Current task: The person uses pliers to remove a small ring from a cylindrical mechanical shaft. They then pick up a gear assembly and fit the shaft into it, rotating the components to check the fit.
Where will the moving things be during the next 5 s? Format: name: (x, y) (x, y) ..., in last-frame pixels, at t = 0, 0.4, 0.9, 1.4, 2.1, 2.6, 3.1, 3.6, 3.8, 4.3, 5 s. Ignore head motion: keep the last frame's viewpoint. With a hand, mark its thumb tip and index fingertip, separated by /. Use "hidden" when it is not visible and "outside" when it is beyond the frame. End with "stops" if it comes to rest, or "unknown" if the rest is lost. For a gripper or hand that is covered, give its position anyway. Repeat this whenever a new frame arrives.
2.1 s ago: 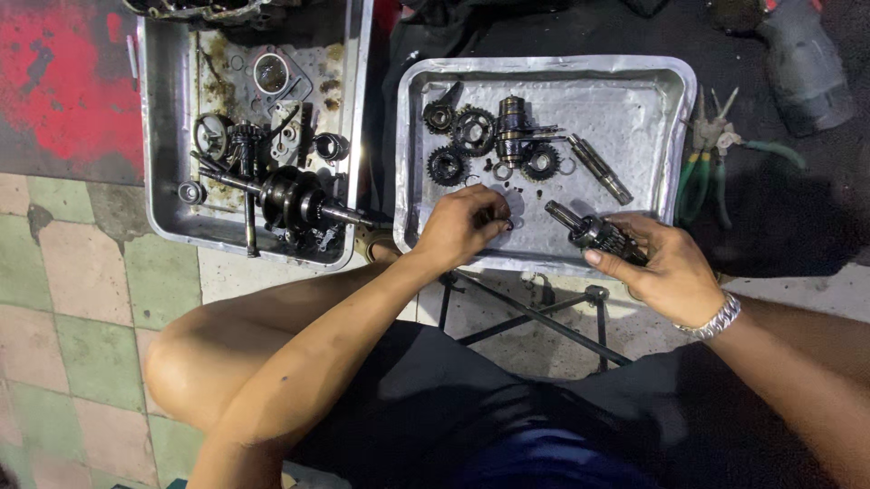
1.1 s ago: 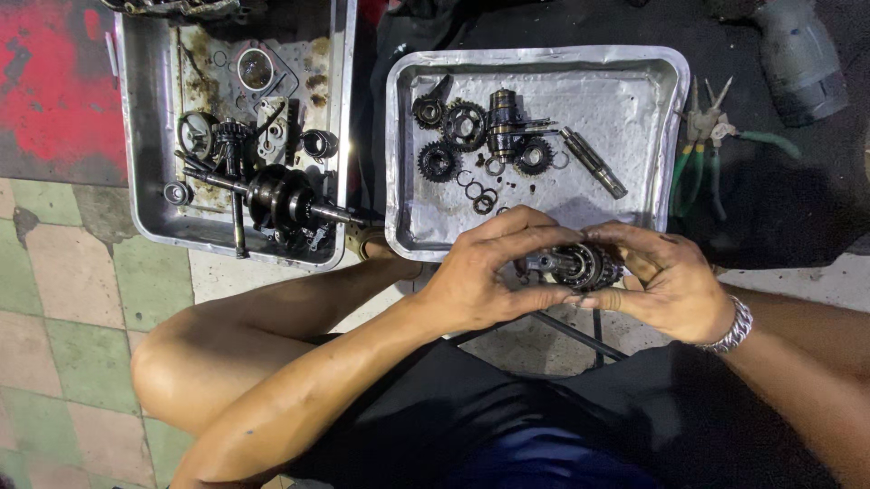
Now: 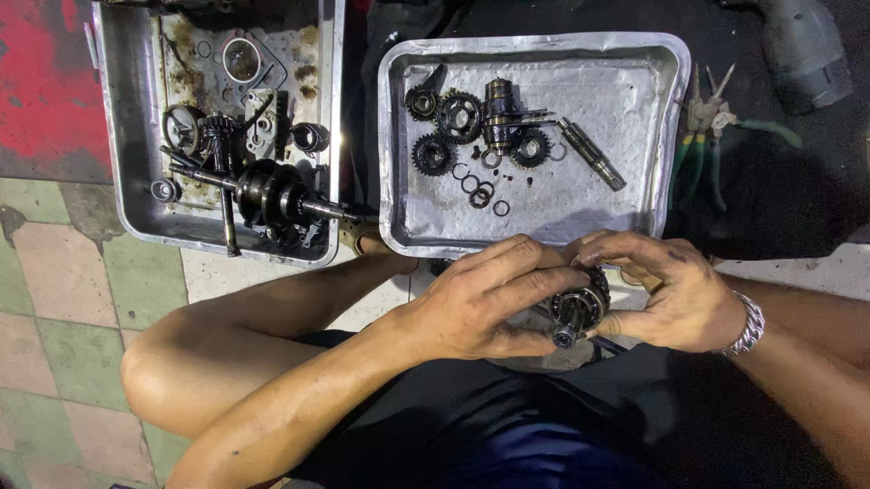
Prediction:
transmission shaft with gears: (579, 307) (579, 313) (573, 304) (565, 257) (572, 263) (575, 258) (575, 258) (588, 277) (594, 287) (592, 288) (591, 280)
ball bearing: (575, 308) (577, 315) (564, 310) (536, 252) (544, 262) (543, 256) (564, 267) (588, 278) (597, 286) (595, 287) (579, 281)
small dark gear: hidden hidden hidden (555, 260) (567, 264) (569, 259) (570, 260) (606, 276) (616, 282) (615, 282) (596, 281)
left hand: (553, 353)/(582, 277) (547, 362)/(579, 282) (555, 345)/(565, 276) (531, 269)/(532, 238) (544, 302)/(552, 244) (536, 256)/(540, 247) (538, 254)/(542, 252) (550, 314)/(562, 260) (559, 320)/(567, 269) (560, 322)/(566, 273) (554, 307)/(552, 266)
right hand: (593, 336)/(583, 258) (592, 339)/(579, 265) (592, 337)/(583, 261) (577, 293)/(572, 254) (589, 283)/(583, 253) (586, 282)/(585, 252) (586, 281)/(585, 250) (632, 278)/(592, 264) (645, 278)/(593, 273) (637, 278)/(588, 271) (621, 299)/(606, 259)

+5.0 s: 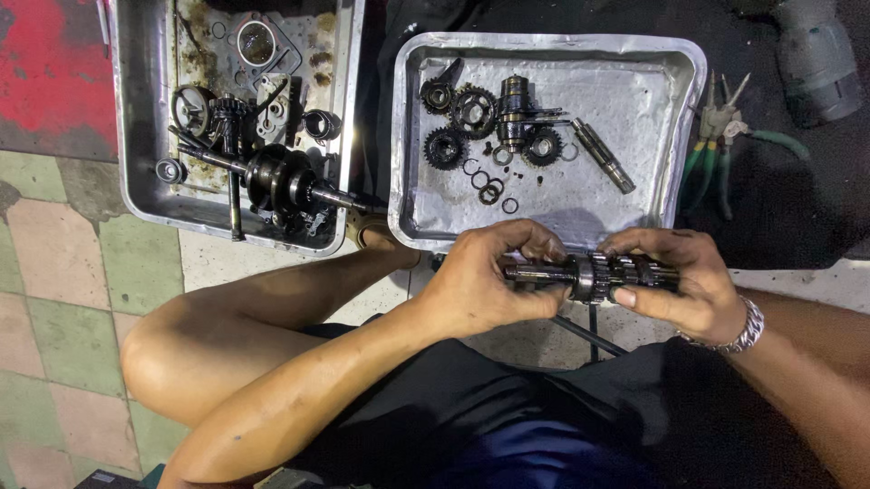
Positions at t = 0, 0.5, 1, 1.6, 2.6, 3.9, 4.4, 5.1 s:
transmission shaft with gears: (594, 276) (594, 275) (595, 275) (594, 278) (590, 282) (590, 282) (587, 282) (574, 311)
ball bearing: (582, 277) (583, 277) (575, 277) (582, 280) (579, 285) (575, 284) (565, 286) (538, 313)
small dark gear: (600, 277) (601, 276) (594, 277) (601, 278) (597, 279) (595, 277) (591, 276) (565, 310)
left hand: (558, 300)/(558, 260) (556, 304)/(557, 264) (549, 306)/(545, 266) (555, 312)/(556, 271) (546, 312)/(551, 270) (553, 336)/(566, 255) (554, 320)/(564, 256) (552, 353)/(552, 297)
right hand: (622, 297)/(608, 256) (626, 298)/(612, 252) (626, 297)/(611, 253) (625, 300)/(608, 260) (603, 313)/(592, 256) (605, 309)/(591, 273) (600, 304)/(587, 264) (585, 348)/(582, 285)

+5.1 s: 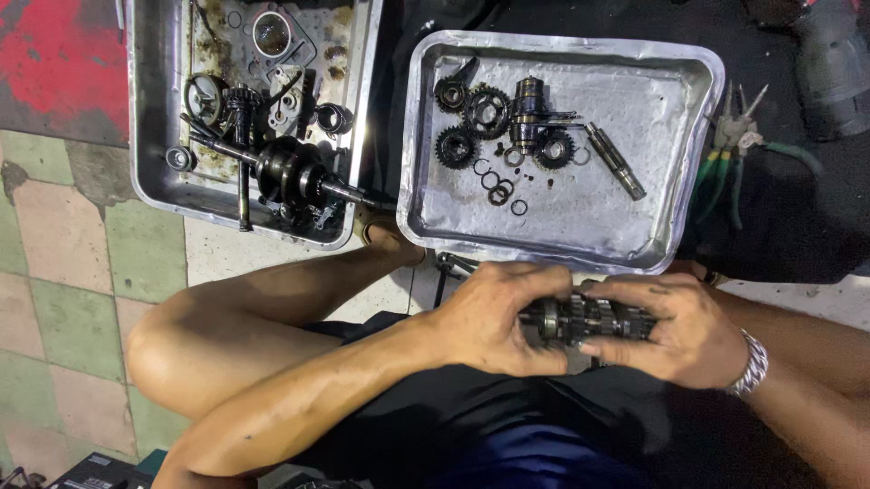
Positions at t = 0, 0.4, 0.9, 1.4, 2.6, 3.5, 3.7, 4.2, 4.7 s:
transmission shaft with gears: (582, 318) (589, 366) (605, 272) (607, 249) (603, 255) (593, 274) (591, 276) (592, 259) (604, 241)
ball bearing: (549, 318) hidden hidden hidden hidden (523, 167) stops
small dark gear: (574, 316) (551, 285) (527, 251) hidden (496, 203) (509, 196) (509, 196) (509, 196) hidden
left hand: (559, 359)/(561, 303) (541, 394)/(549, 352) (522, 266)/(526, 238) (523, 265)/(524, 174) (495, 236)/(508, 171) (576, 297)/(579, 260) (574, 296)/(577, 263) (559, 282)/(568, 239) (528, 244)/(532, 212)
right hand: (591, 356)/(590, 292) (593, 402)/(579, 344) (616, 301)/(621, 262) (610, 280)/(615, 242) (599, 291)/(638, 233) (579, 308)/(625, 239) (579, 309)/(623, 239) (589, 298)/(628, 230) (602, 268)/(630, 227)

